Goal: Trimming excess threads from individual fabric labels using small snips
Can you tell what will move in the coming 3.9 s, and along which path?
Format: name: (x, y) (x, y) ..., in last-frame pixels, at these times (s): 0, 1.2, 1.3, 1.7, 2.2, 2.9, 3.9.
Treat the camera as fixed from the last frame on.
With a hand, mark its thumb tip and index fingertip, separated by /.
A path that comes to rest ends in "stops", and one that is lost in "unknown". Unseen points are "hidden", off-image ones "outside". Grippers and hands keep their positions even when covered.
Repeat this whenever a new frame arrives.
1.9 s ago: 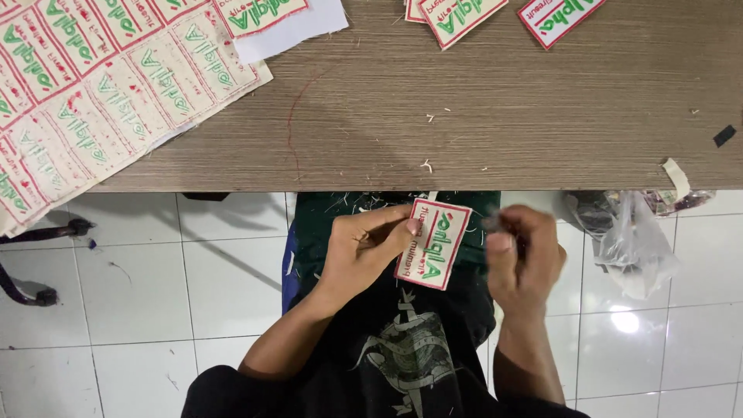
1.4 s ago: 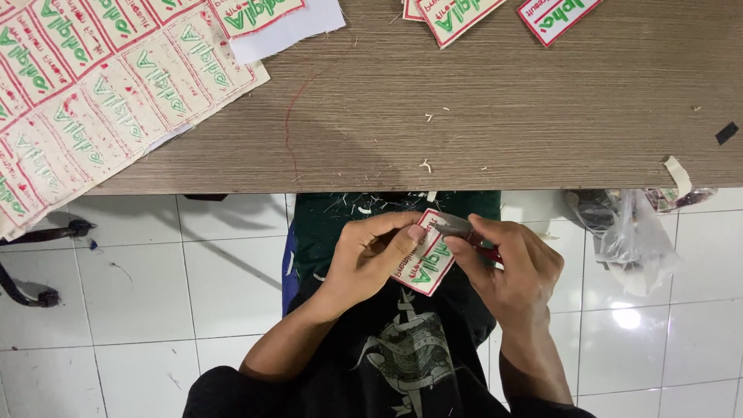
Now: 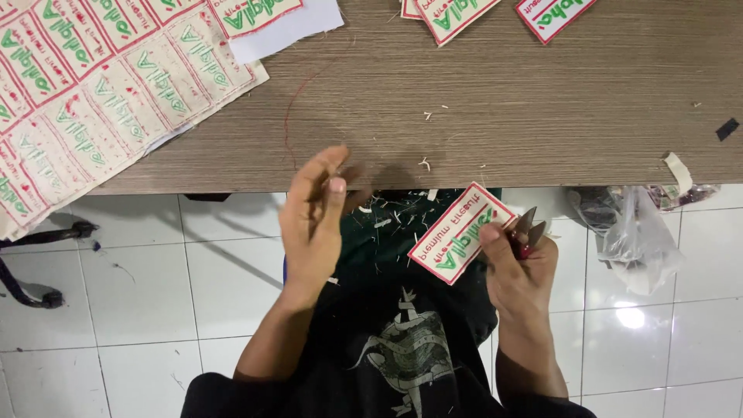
red-bordered Alpha fabric label: (462, 233) (418, 272) (420, 267) (421, 270) (455, 222) (425, 220) (401, 225)
small red-handled thread snips: (526, 233) (524, 235) (470, 231) (456, 241) (507, 248) (508, 243) (464, 242)
left hand: (334, 177)/(339, 155) (425, 260)/(421, 247) (418, 250)/(421, 237) (423, 245)/(432, 240) (439, 291)/(447, 279) (419, 234)/(425, 196) (423, 259)/(407, 202)
right hand: (482, 221)/(488, 245) (501, 211)/(491, 223) (486, 235)/(472, 224) (455, 229)/(450, 245) (474, 252)/(473, 230) (462, 238)/(468, 220) (489, 244)/(443, 249)

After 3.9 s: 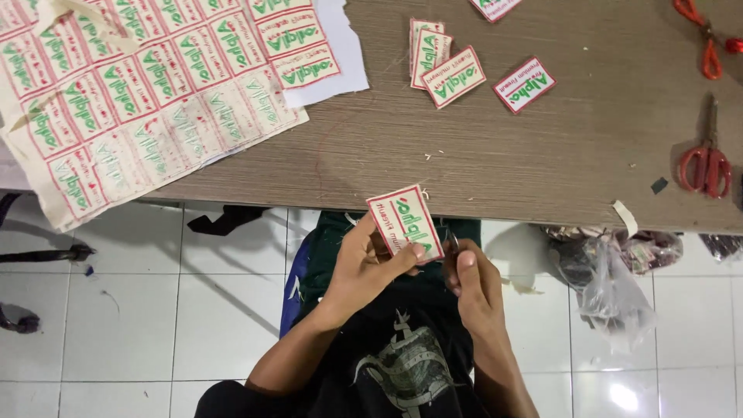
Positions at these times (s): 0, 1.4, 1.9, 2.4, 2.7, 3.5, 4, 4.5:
red-bordered Alpha fabric label: (405, 226) (391, 220) (395, 210) (394, 199) (403, 192) (416, 219) (423, 222) (424, 218)
small red-handled thread snips: (454, 248) (450, 249) (444, 244) (436, 238) (446, 227) (449, 256) stops
left hand: (422, 251)/(410, 211) (415, 235)/(414, 231) (417, 228)/(411, 223) (423, 220)/(421, 217) (433, 212)/(427, 211) (445, 234)/(443, 239) (451, 238)/(446, 245) (441, 229)/(424, 242)
right hand: (473, 248)/(437, 257) (460, 249)/(432, 266) (451, 239)/(444, 268) (444, 228)/(446, 261) (452, 218)/(458, 253) (453, 239)/(433, 268) (459, 239)/(440, 268) (457, 243)/(440, 268)

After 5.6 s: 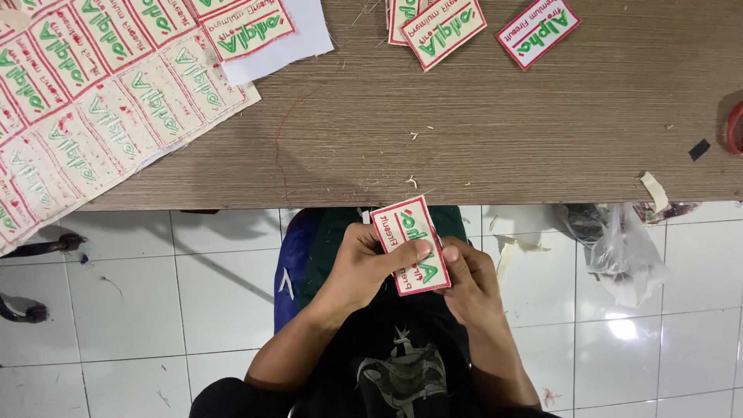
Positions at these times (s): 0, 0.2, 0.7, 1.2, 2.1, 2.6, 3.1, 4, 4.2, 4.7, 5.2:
red-bordered Alpha fabric label: (411, 245) (413, 250) (414, 255) (418, 264) (421, 265) (421, 273) (414, 263) (399, 238) (400, 239) (405, 244) (411, 249)
small red-handled thread snips: (446, 258) (448, 257) (446, 256) (449, 255) (449, 258) (445, 251) (451, 236) (437, 250) (439, 251) (439, 248) (454, 242)
left hand: (428, 250)/(425, 248) (433, 254)/(429, 249) (422, 239)/(416, 242) (425, 247)/(420, 250) (428, 244)/(421, 250) (431, 251)/(426, 255) (421, 244)/(418, 245) (423, 237)/(411, 242) (418, 235)/(413, 242) (428, 245)/(418, 248) (427, 246)/(425, 257)
right hand: (449, 248)/(430, 268) (451, 243)/(431, 270) (453, 245)/(433, 273) (447, 247)/(425, 267) (448, 250)/(429, 276) (444, 245)/(423, 270) (463, 243)/(438, 261) (449, 246)/(431, 272) (448, 243)/(434, 274) (448, 244)/(441, 282) (466, 239)/(445, 269)

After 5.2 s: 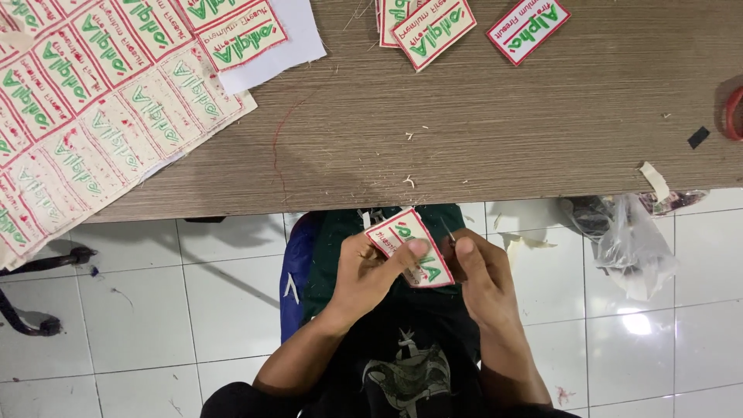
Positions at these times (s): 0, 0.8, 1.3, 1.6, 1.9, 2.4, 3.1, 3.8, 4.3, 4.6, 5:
red-bordered Alpha fabric label: (410, 248) (420, 263) (418, 270) (415, 268) (407, 254) (401, 247) (391, 241) (386, 239) (421, 282) (421, 243) (371, 230)
small red-handled thread snips: (453, 240) (444, 245) (446, 247) (456, 244) (450, 259) (447, 258) (451, 264) (454, 268) (479, 260) (486, 239) (459, 231)
left hand: (425, 244)/(424, 255) (430, 247)/(433, 261) (430, 257)/(428, 270) (428, 257)/(427, 267) (417, 241)/(419, 256) (409, 237)/(412, 253) (396, 231)/(401, 237) (390, 227)/(393, 242) (444, 287)/(429, 276) (430, 314)/(425, 240) (416, 238)/(402, 222)
right hand: (464, 236)/(446, 267) (454, 238)/(437, 274) (455, 241)/(429, 270) (467, 236)/(439, 269) (461, 254)/(436, 280) (456, 259)/(450, 291) (457, 271)/(452, 283) (450, 278)/(459, 277) (450, 288)/(454, 248) (458, 238)/(454, 237) (475, 232)/(437, 243)

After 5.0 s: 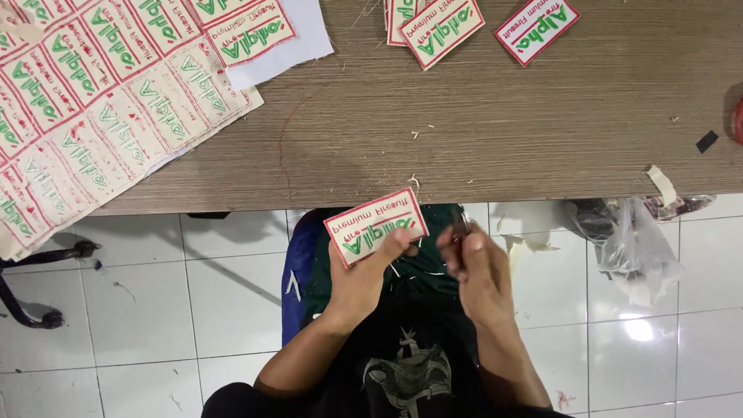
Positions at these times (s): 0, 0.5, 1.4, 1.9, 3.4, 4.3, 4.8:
red-bordered Alpha fabric label: (375, 228) (377, 234) (379, 235) (383, 241) (408, 225) (398, 258) (404, 266)
small red-handled thread snips: (463, 231) (430, 248) (431, 251) (432, 254) (457, 242) (443, 245) (442, 245)
left hand: (420, 237)/(407, 221) (413, 240)/(403, 222) (411, 240)/(407, 224) (417, 243)/(411, 231) outside (422, 245)/(421, 237) (431, 249)/(432, 243)
right hand: (480, 232)/(441, 242) (441, 250)/(423, 270) (441, 250)/(423, 266) (439, 247)/(422, 267) (466, 242)/(446, 269) (448, 251)/(436, 275) (447, 247)/(438, 279)

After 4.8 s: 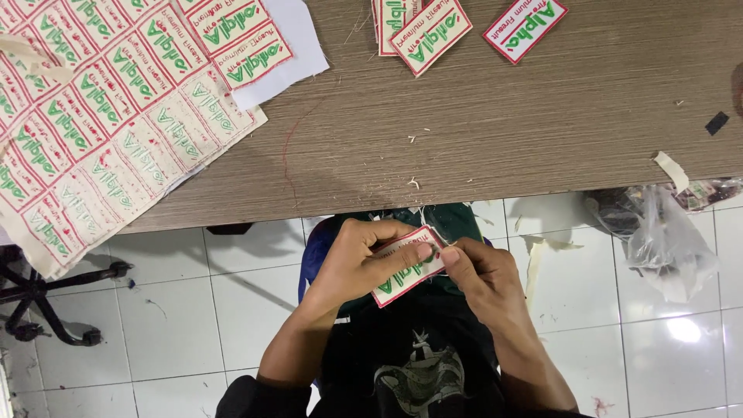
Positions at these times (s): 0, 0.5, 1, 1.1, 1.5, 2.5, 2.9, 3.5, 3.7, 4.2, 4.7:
red-bordered Alpha fabric label: (404, 266) (409, 269) (413, 273) (410, 272) (411, 274) (400, 218) (411, 230) (416, 230) (454, 192) (417, 233) (451, 210)
small red-handled thread snips: (443, 245) (446, 248) (451, 246) (448, 248) (447, 244) (478, 265) (469, 233) (469, 240) (507, 217) (485, 201) (511, 215)
left hand: (429, 249)/(431, 242) (427, 250)/(434, 247) (429, 252)/(435, 251) (427, 252)/(433, 250) (428, 253)/(433, 251) (413, 214)/(407, 216) (419, 226)/(420, 218) (420, 230)/(420, 208) (455, 304)/(455, 289) (412, 225)/(411, 221) (428, 271)/(430, 282)
right hand: (448, 247)/(441, 279) (456, 248)/(444, 283) (456, 244)/(447, 284) (454, 244)/(445, 284) (464, 243)/(459, 284) (519, 271)/(448, 248) (457, 234)/(463, 225) (454, 238)/(456, 244) (479, 208)/(470, 225) (474, 207)/(451, 225) (474, 202)/(464, 216)

